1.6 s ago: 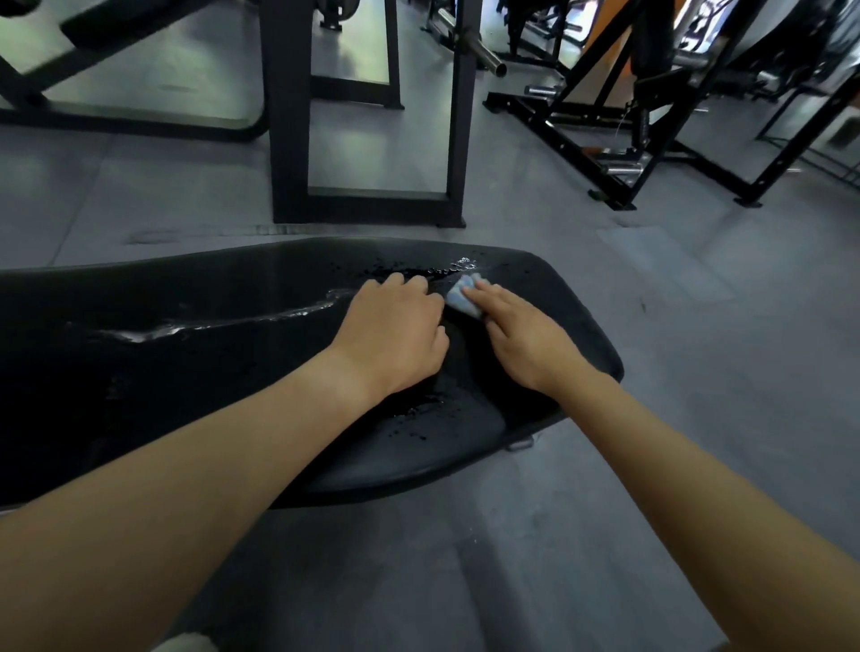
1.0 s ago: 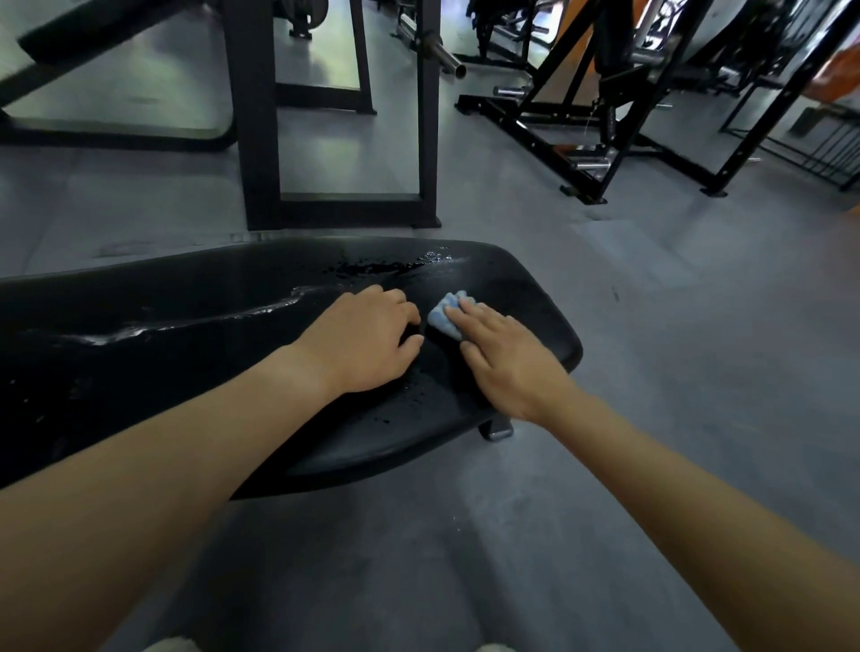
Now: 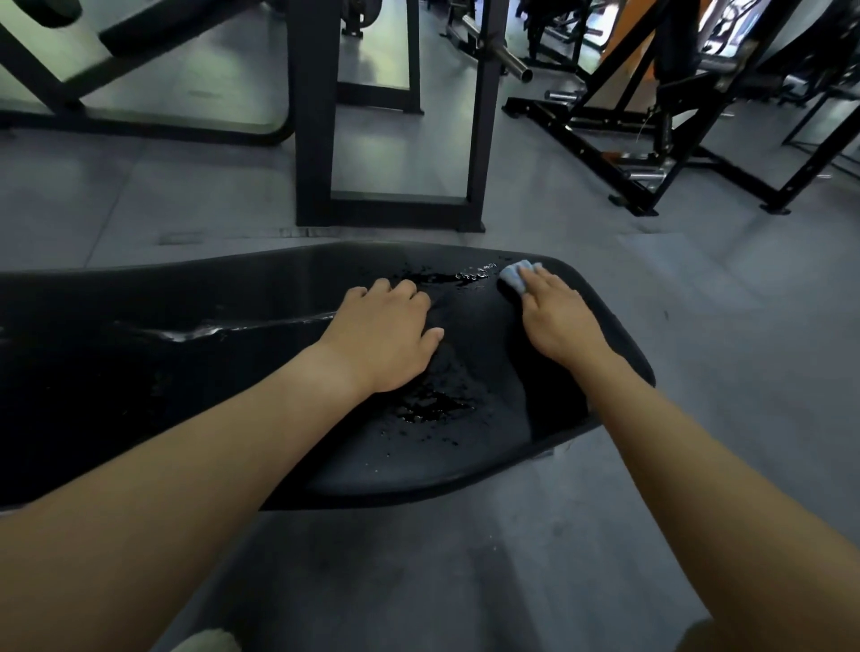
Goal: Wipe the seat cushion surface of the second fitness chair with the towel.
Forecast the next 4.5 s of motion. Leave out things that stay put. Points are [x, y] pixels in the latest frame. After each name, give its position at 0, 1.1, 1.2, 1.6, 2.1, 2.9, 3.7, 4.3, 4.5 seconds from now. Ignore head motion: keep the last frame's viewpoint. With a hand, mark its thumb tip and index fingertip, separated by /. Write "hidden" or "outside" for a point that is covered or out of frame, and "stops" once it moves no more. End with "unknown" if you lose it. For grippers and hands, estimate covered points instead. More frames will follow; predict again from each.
small light blue towel: [516, 276] [482, 269] [516, 267] [505, 273] [507, 271] [439, 257] [372, 262] [396, 292] [419, 313]
left hand: [440, 327]/[418, 308] [448, 303]/[429, 289] [450, 304]/[430, 289] [450, 308]/[429, 295] [442, 327]/[426, 311] [387, 322]/[371, 302] [381, 311]/[369, 300] [388, 326]/[368, 309] [390, 320]/[370, 302]
right hand: [531, 295]/[526, 267] [504, 287]/[487, 257] [534, 283]/[518, 257] [521, 296]/[511, 265] [523, 293]/[510, 262] [455, 276]/[446, 254] [397, 277]/[374, 251] [422, 309]/[395, 280] [446, 328]/[417, 301]

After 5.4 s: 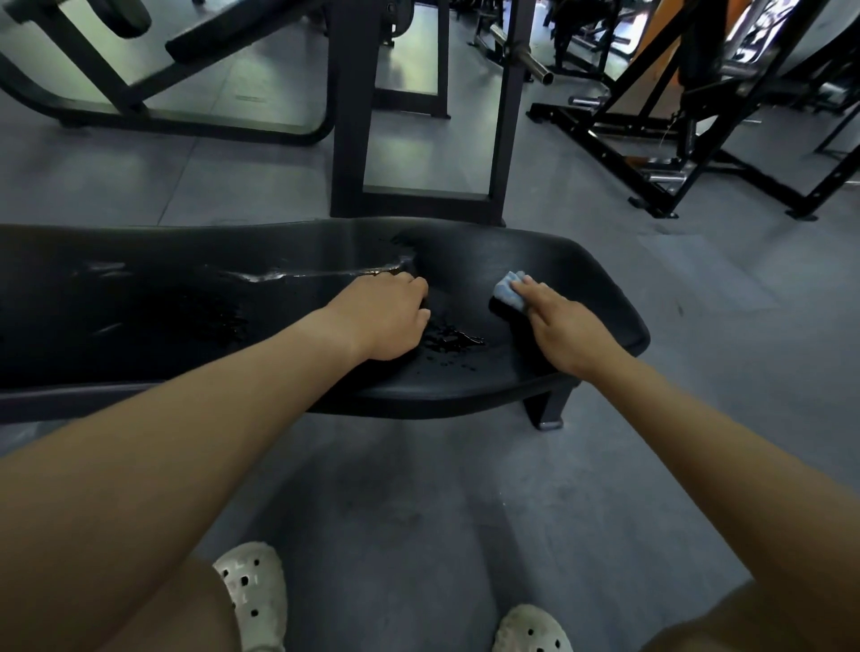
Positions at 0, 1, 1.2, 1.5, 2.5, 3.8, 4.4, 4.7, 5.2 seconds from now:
small light blue towel: [512, 290] [495, 315] [494, 333] [588, 315] [444, 320] [543, 315] [574, 322] [593, 323] [435, 360]
left hand: [427, 305]/[419, 292] [459, 324]/[448, 312] [463, 332]/[451, 316] [465, 335]/[450, 320] [387, 329]/[377, 309] [417, 343]/[408, 320] [484, 355]/[476, 336] [482, 357]/[476, 336] [408, 341]/[403, 322]
right hand: [534, 309]/[514, 278] [516, 341]/[500, 305] [523, 362]/[497, 321] [607, 343]/[596, 310] [462, 340]/[453, 308] [566, 342]/[557, 318] [596, 349]/[585, 318] [609, 352]/[608, 316] [463, 388]/[441, 344]

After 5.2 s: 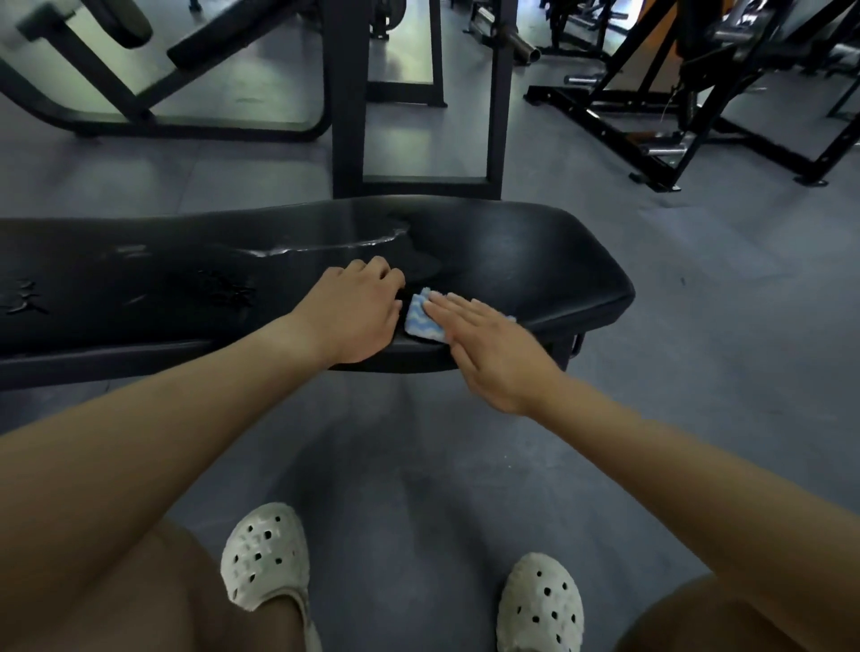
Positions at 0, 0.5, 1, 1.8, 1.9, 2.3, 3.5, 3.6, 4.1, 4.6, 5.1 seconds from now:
small light blue towel: [426, 316] [396, 291] [413, 241] [369, 230] [369, 231] [364, 211] [353, 236] [355, 256] [372, 250] [452, 255] [402, 312]
left hand: [400, 300]/[396, 285] [347, 292]/[346, 278] [341, 287]/[345, 270] [332, 272]/[336, 279] [334, 270]/[336, 278] [334, 263]/[334, 278] [329, 285]/[340, 274] [324, 293]/[336, 277] [327, 313]/[331, 296] [342, 318]/[336, 295] [355, 325]/[355, 305]
right hand: [453, 339]/[431, 302] [420, 309]/[400, 273] [433, 255]/[423, 232] [392, 244]/[376, 217] [393, 243]/[375, 217] [386, 221]/[372, 204] [381, 247]/[359, 222] [382, 266]/[357, 240] [396, 266]/[382, 240] [472, 268]/[460, 245] [434, 325]/[402, 298]

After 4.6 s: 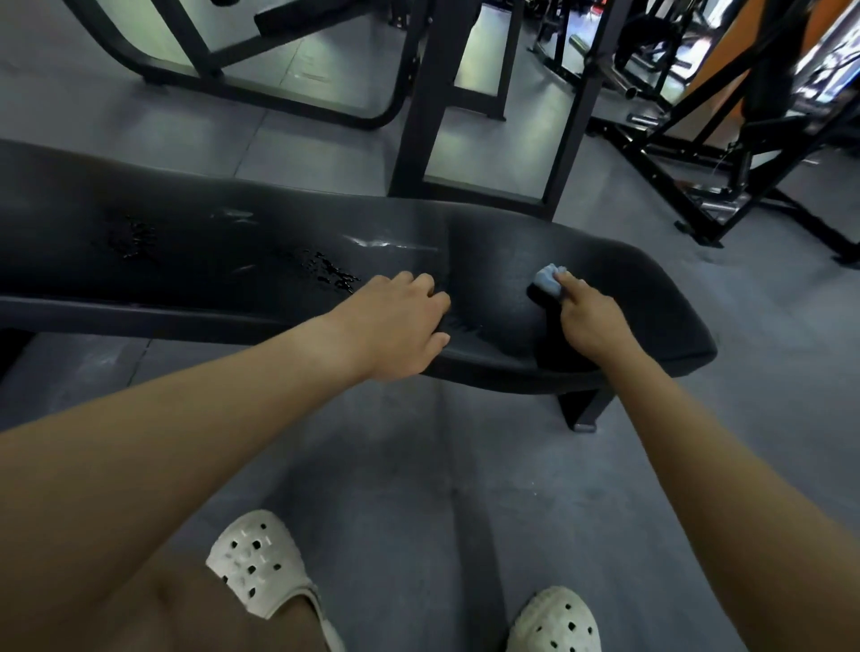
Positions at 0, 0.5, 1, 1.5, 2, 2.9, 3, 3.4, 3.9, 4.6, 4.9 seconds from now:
small light blue towel: [550, 280] [504, 330] [481, 324] [620, 329] [598, 342] [647, 354] [669, 353] [632, 362] [633, 356] [587, 368] [497, 360]
left hand: [452, 326]/[442, 300] [466, 336]/[461, 314] [461, 334]/[456, 323] [528, 371]/[532, 346] [564, 386]/[572, 353] [569, 387]/[579, 358] [568, 388]/[578, 358] [548, 389]/[577, 353] [497, 377]/[514, 349] [390, 395]/[426, 337] [405, 379]/[418, 345]
right hand: [571, 298]/[557, 271] [536, 349]/[506, 315] [504, 353]/[487, 313] [642, 358]/[630, 323] [616, 374]/[611, 334] [650, 381]/[646, 354] [675, 381]/[670, 350] [618, 388]/[627, 358] [630, 378]/[632, 357] [576, 392]/[591, 359] [485, 380]/[503, 343]

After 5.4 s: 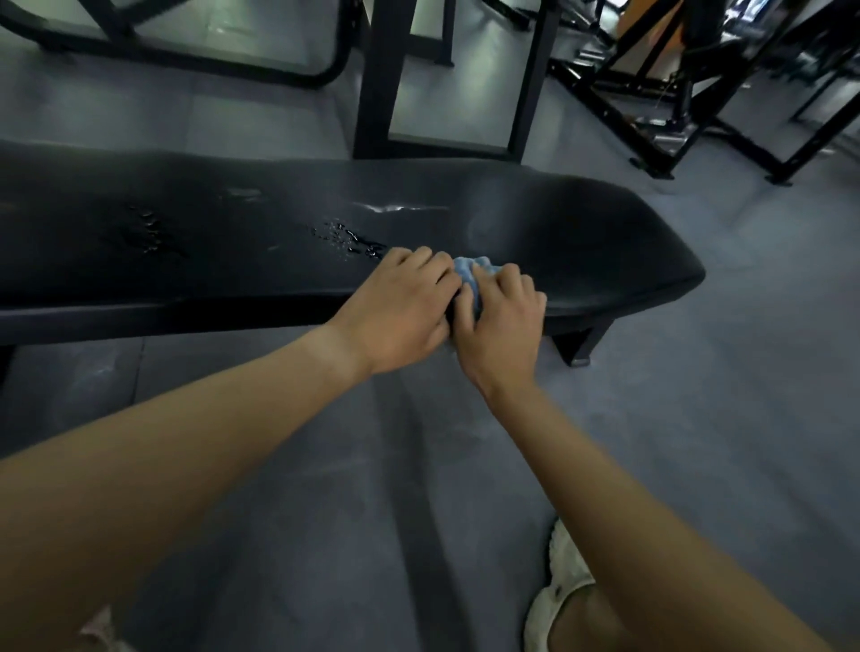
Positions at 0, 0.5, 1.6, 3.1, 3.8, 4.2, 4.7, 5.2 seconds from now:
small light blue towel: [473, 276] [567, 291] [441, 265] [414, 221] [408, 207] [386, 207] [414, 191] [387, 214]
left hand: [443, 308]/[448, 290] [412, 309]/[424, 281] [406, 302]/[417, 283] [368, 255]/[378, 248] [357, 258]/[375, 246] [354, 261]/[372, 249] [331, 268]/[338, 248] [325, 269]/[327, 243]
right hand: [472, 287]/[477, 281] [563, 313]/[572, 294] [438, 279]/[440, 273] [433, 232]/[421, 209] [427, 219]/[416, 193] [399, 218]/[389, 195] [418, 200]/[418, 199] [405, 222]/[399, 221]

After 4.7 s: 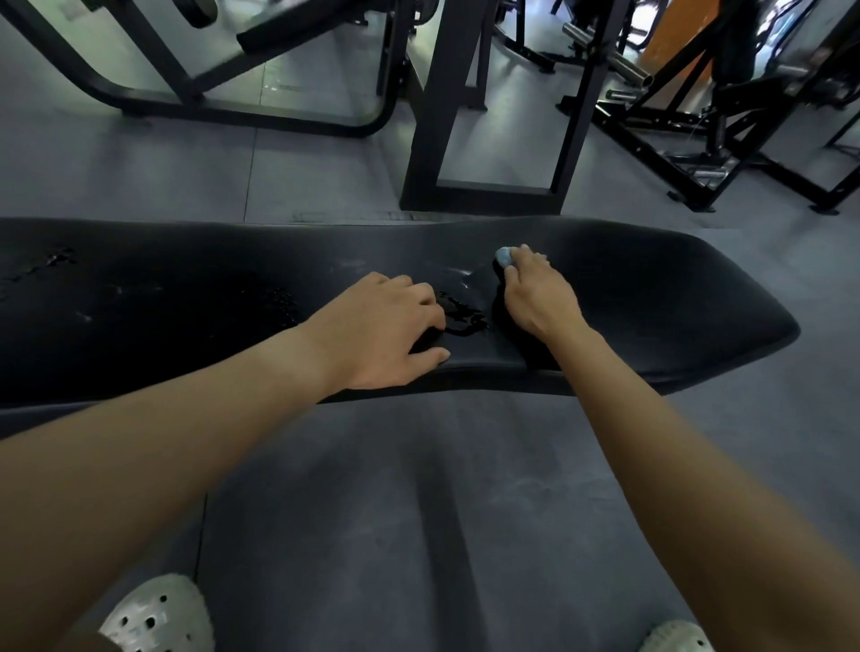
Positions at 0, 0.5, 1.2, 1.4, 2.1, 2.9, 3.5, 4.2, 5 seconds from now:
small light blue towel: [508, 257] [489, 283] [530, 290] [507, 291] [546, 315] [562, 325] [533, 312] [505, 287] [540, 240]
left hand: [455, 347]/[450, 321] [449, 347]/[438, 315] [448, 350]/[435, 320] [451, 350]/[431, 323] [461, 338]/[444, 317] [459, 346]/[444, 328] [444, 356]/[422, 326] [415, 343]/[378, 316] [437, 286]/[425, 275]
right hand: [514, 267]/[509, 264] [508, 291]/[501, 291] [542, 299]/[539, 294] [521, 309]/[514, 299] [561, 341]/[556, 317] [563, 353]/[566, 333] [535, 335]/[541, 315] [510, 305]/[511, 283] [549, 257]/[550, 247]

